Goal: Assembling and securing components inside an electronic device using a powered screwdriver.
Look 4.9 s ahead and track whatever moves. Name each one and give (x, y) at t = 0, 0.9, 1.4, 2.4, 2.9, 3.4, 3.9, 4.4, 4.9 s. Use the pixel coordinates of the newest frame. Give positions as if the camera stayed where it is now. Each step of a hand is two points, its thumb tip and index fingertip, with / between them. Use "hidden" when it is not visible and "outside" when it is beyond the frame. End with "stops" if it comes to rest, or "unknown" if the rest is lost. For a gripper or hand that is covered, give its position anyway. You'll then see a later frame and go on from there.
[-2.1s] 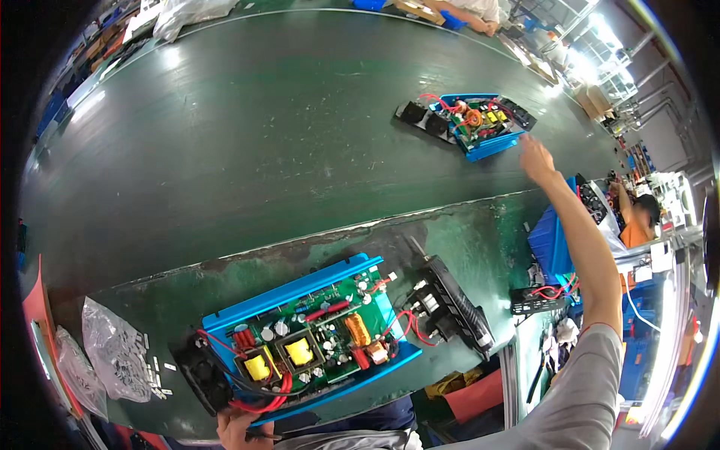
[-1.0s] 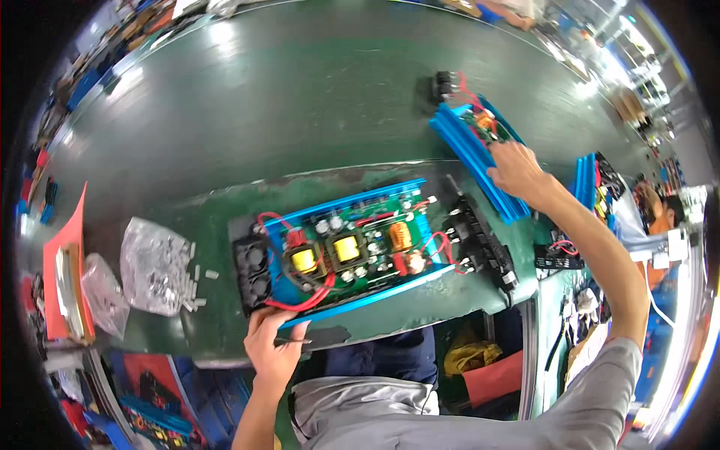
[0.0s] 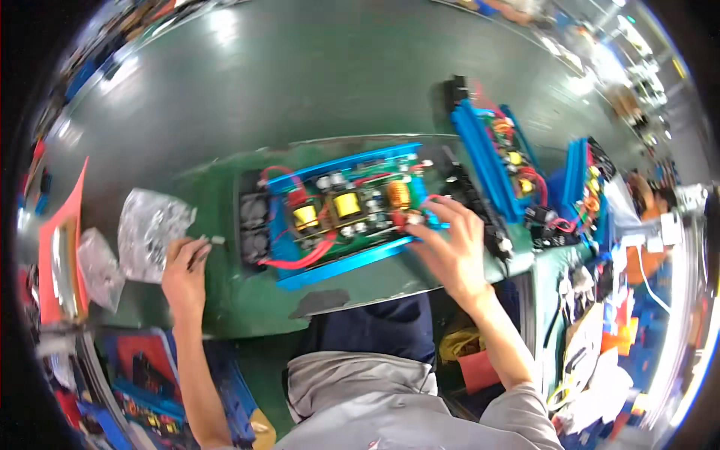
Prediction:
black electric screwdriver: (481, 211) (481, 211) (481, 211) (500, 226) (491, 303) (358, 326) (402, 323) (509, 259) (505, 243)
metal tweezers: (196, 258) (295, 312) (295, 313) (294, 253) (300, 241) (303, 232) (261, 220) (266, 231) (273, 240)
small metal clamp bar: hidden (382, 312) (379, 295) (339, 245) hidden hidden hidden hidden hidden
left hand: (197, 253)/(196, 241) (293, 303)/(296, 300) (273, 285)/(316, 306) (303, 252)/(297, 243) (312, 240)/(310, 229) (320, 234)/(310, 219) (280, 224)/(272, 211) (273, 230)/(269, 222) (283, 239)/(279, 230)
right hand: (417, 248)/(411, 227) (375, 333)/(379, 312) (385, 295)/(382, 283) (493, 239)/(509, 228) (481, 328)/(474, 311) (369, 369)/(376, 336) (400, 366)/(413, 333) (505, 285)/(526, 263) (532, 259)/(537, 258)

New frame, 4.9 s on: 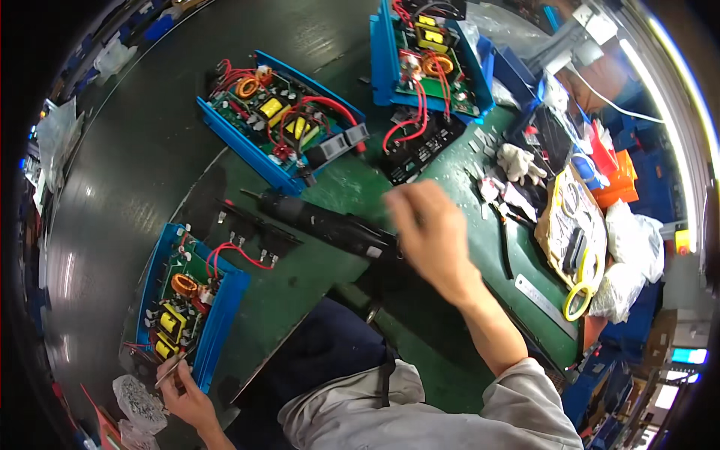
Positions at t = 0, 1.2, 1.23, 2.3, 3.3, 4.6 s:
metal tweezers: (171, 370) (182, 378) (182, 377) (184, 356) (196, 388) (195, 385)
left hand: (174, 365)/(170, 358) (182, 373)/(177, 366) (182, 371)/(178, 364) (190, 352)/(184, 356) (206, 368)/(187, 362) (205, 366)/(187, 362)
right hand: (387, 205)/(397, 194) (414, 146)/(406, 119) (418, 146)/(410, 125) (282, 326)/(274, 322) (242, 361)/(243, 357) (238, 354)/(243, 350)

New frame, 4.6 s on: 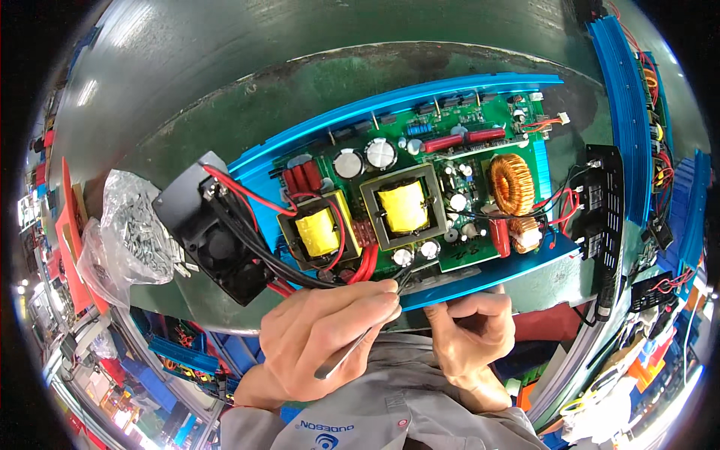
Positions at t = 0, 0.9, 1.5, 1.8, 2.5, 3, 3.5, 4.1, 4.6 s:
black electric screwdriver: (608, 281) (576, 280) (409, 329) (412, 329) (414, 333) (437, 337) (436, 342) (435, 344) (479, 328)
metal tweezers: (358, 341) (313, 277) (308, 265) (302, 255) (314, 289) (359, 316) (269, 403) hidden hidden
left hand: (385, 306)/(380, 302) (343, 273)/(339, 268) (351, 267)/(334, 240) (342, 262)/(328, 231) (350, 279)/(348, 271) (369, 292)/(372, 296) (321, 358)/(325, 356) (391, 307)/(416, 288) (268, 277)/(243, 251)
right hand: (418, 294)/(453, 310) (559, 314)/(582, 297) (399, 371)/(416, 341) (402, 372)/(415, 341) (455, 335)/(390, 351) (475, 345)/(409, 362) (440, 382)/(415, 359) (464, 352)/(409, 348) (495, 362)/(465, 328)

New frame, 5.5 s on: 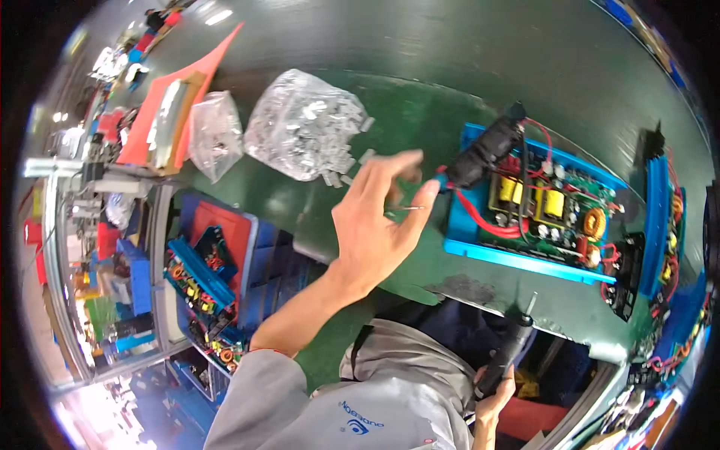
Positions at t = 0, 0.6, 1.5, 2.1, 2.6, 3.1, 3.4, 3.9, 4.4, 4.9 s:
black electric screwdriver: (505, 354) (496, 349) (459, 324) (454, 325) (455, 343) (456, 355) (455, 356) (478, 352) (480, 347) (472, 333)
small metal clamp bar: hidden hidden (446, 184) (461, 204) (476, 225) (490, 246) hidden hidden hidden hidden
left hand: (422, 191)/(412, 160) (364, 155)/(360, 151) (440, 185)/(443, 175) (452, 193)/(461, 190) (462, 234)/(471, 228) (466, 245)/(480, 235) (450, 247)/(478, 240) (450, 250)/(462, 230) (338, 163)/(335, 154) (494, 240)/(508, 232)
right hand: (510, 378)/(491, 354) (474, 375)/(482, 359) (444, 360)/(466, 341) (484, 352)/(433, 342) (482, 361)/(433, 353) (484, 366)/(422, 369) (484, 369)/(425, 365) (500, 373)/(459, 364) (500, 373)/(467, 359) (492, 366)/(468, 347)

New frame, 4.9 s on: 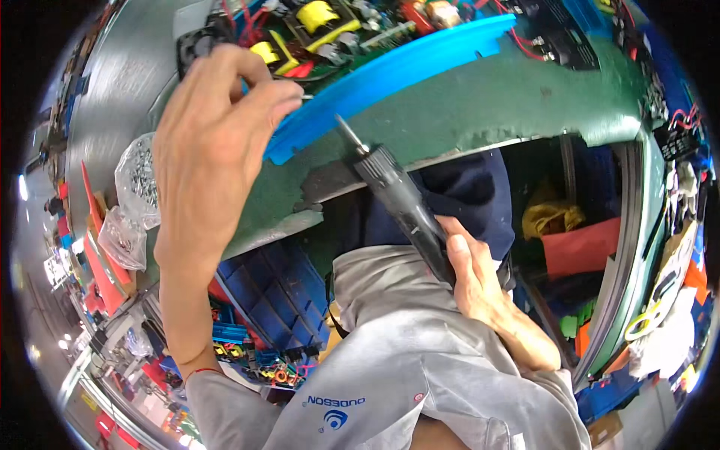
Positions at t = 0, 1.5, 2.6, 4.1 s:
blue inverter chassis with circuit board: (349, 39) (343, 25) (344, 22) (423, 48)
black electric screwdriver: (407, 208) (401, 230) (411, 232) (574, 40)
left hand: (273, 112)/(277, 90) (289, 114)/(285, 100) (313, 132)/(321, 88) (386, 82)/(404, 119)
right hand: (455, 231)/(424, 224) (444, 228)/(384, 266) (447, 228)/(376, 273) (608, 103)/(619, 82)

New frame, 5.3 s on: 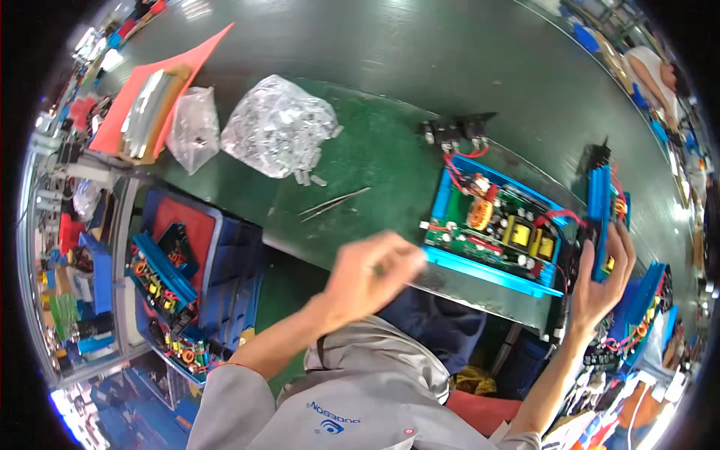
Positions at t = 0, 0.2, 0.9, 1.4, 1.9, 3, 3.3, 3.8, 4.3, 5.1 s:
black electric screwdriver: (568, 287) (568, 287) (568, 287) (568, 287) (568, 287) (464, 332) (469, 325) (468, 348) (477, 348) (475, 347)
metal tweezers: (333, 204) (333, 200) (310, 212) (394, 232) (459, 244) (499, 240) (505, 237) (501, 270) (495, 276) hidden
small metal clamp bar: hidden hidden (335, 146) (449, 251) (479, 260) hidden hidden (512, 272) (513, 274) hidden
left hand: (412, 256)/(412, 252) (329, 209)/(318, 198) (318, 216)/(327, 205) (401, 236)/(402, 223) (466, 252)/(465, 242) (503, 249)/(505, 232) (505, 243)/(508, 235) (495, 270)/(508, 267) (493, 277)/(509, 270) (490, 285)/(507, 272)
right hand: (581, 244)/(598, 224) (457, 204)/(456, 183) (369, 157)/(363, 147) (457, 249)/(450, 239) (559, 318)/(575, 313) (472, 359)/(455, 340) (471, 353)/(459, 339) (478, 359)/(437, 351) (487, 367)/(438, 359) (489, 368)/(437, 359)

